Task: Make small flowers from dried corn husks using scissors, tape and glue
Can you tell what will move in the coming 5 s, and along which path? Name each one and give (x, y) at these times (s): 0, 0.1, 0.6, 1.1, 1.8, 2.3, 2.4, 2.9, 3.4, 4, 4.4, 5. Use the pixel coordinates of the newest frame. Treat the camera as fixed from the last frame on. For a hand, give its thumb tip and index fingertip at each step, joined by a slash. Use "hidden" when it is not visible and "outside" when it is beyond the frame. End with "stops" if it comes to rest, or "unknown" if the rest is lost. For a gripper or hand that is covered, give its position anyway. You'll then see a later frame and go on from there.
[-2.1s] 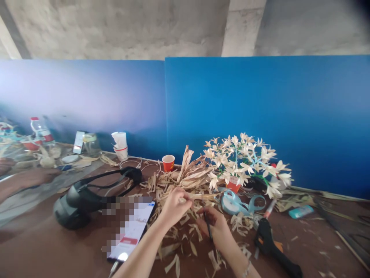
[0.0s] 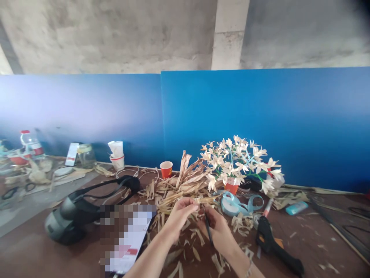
black scissors: hidden (206, 224) (206, 223) (206, 223) (212, 214) (207, 221) (206, 221) (205, 221) (205, 222) (205, 222) (206, 224) (209, 221)
small corn husk piece: (197, 202) (197, 203) (197, 202) (200, 206) (205, 210) (195, 201) (195, 201) (196, 202) (194, 201) (192, 201) (191, 202) (194, 212)

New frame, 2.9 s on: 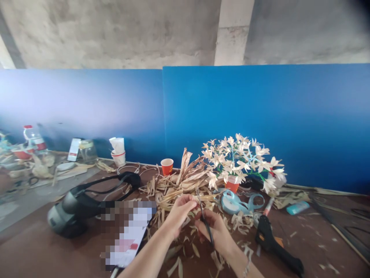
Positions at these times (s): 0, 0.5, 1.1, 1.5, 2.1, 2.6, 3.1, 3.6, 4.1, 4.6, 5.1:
black scissors: (205, 219) (205, 219) (205, 219) (206, 221) (209, 218) (210, 217) (211, 212) (204, 219) (204, 218) (206, 221) (206, 222)
small corn husk piece: (196, 199) (195, 198) (193, 198) (192, 199) (194, 209) (200, 210) (201, 206) (195, 199) stops
left hand: (197, 203)/(196, 205) (197, 201)/(195, 204) (196, 201)/(193, 204) (194, 204)/(192, 205) (193, 213)/(192, 215) (198, 213)/(198, 212) (200, 203)/(199, 207) (197, 200)/(196, 204) stops
right hand: (194, 222)/(197, 221) (193, 222)/(198, 223) (193, 223)/(198, 227) (193, 225)/(198, 228) (197, 217)/(198, 213) (200, 216)/(204, 215) (200, 213)/(203, 214) (195, 221)/(197, 224) stops

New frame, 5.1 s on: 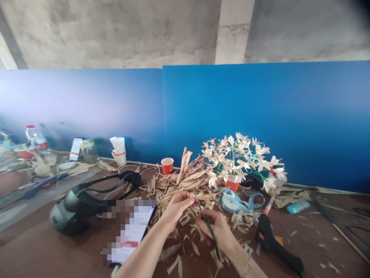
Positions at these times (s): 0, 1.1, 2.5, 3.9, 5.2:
black scissors: (206, 221) (206, 221) (214, 219) (213, 214) (225, 210)
small corn husk piece: (194, 198) (193, 198) (190, 195) (197, 206) (187, 193)
left hand: (196, 198)/(195, 203) (195, 199)/(194, 203) (192, 195)/(192, 200) (195, 206)/(199, 206) (187, 193)/(188, 194)
right hand: (193, 222)/(197, 225) (193, 222)/(198, 226) (213, 219)/(215, 210) (217, 221)/(215, 212) (231, 216)/(229, 208)

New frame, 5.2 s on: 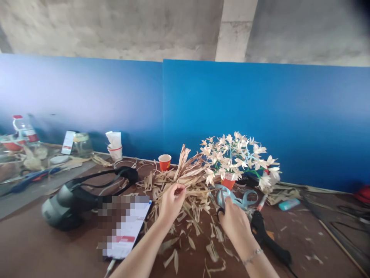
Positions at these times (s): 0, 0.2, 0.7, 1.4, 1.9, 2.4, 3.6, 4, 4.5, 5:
black scissors: (221, 206) (221, 207) hidden hidden hidden (231, 218) stops
small corn husk piece: (184, 189) (187, 191) (195, 202) (200, 204) (194, 201) (190, 203) (196, 210) (200, 202) stops
left hand: (184, 190)/(185, 190) (187, 192)/(189, 194) (193, 204)/(198, 195) (197, 208)/(198, 212) (191, 200)/(194, 204) (187, 201)/(190, 205) unknown
right hand: (226, 212)/(225, 204) (226, 214)/(224, 210) (216, 205)/(211, 197) (207, 208)/(202, 208) (212, 204)/(209, 206) (203, 217)/(198, 216) (202, 211)/(197, 212) (202, 205)/(202, 210) (203, 209)/(200, 207) (205, 208)/(202, 210)

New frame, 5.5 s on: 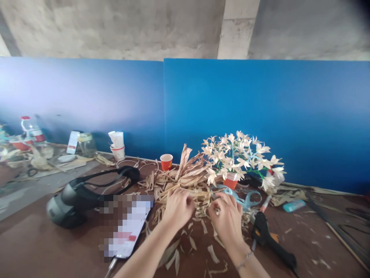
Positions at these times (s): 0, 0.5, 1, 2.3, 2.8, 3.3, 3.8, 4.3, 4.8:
small corn husk piece: (195, 205) hidden hidden (199, 205) (200, 204) (199, 204) (200, 204) (195, 201) (201, 198)
left hand: (192, 201)/(193, 205) (190, 208)/(192, 212) (187, 209)/(190, 212) (197, 206)/(200, 203) (197, 207)/(200, 206) (195, 206)/(199, 205) (197, 206)/(200, 211) (192, 199)/(194, 203) (195, 200)/(198, 202)
right hand: (212, 206)/(210, 209) (208, 216)/(201, 212) (197, 239)/(195, 240) (204, 207)/(201, 209) (205, 207)/(202, 210) (203, 207)/(201, 209) (205, 207)/(202, 209) (213, 206)/(212, 211) (210, 211)/(206, 206)

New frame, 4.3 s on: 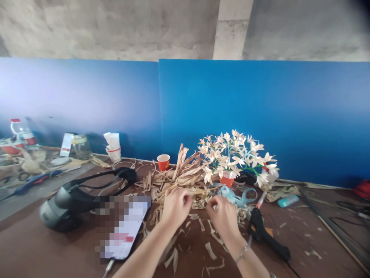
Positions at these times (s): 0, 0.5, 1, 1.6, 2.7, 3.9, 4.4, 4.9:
small corn husk piece: (193, 199) (199, 196) (201, 202) hidden (196, 202) (200, 204) (200, 202) hidden
left hand: (189, 198)/(191, 201) (192, 198)/(195, 201) (198, 206)/(197, 211) (180, 196)/(182, 197) (193, 204)/(195, 207) (197, 205)/(197, 210) (198, 204)/(199, 208) (179, 189)/(181, 194)
right hand: (210, 204)/(209, 208) (207, 209)/(204, 204) (206, 207)/(203, 211) (201, 215)/(198, 219) (202, 208)/(196, 206) (207, 206)/(205, 210) (204, 204)/(202, 209) (202, 211)/(199, 219)

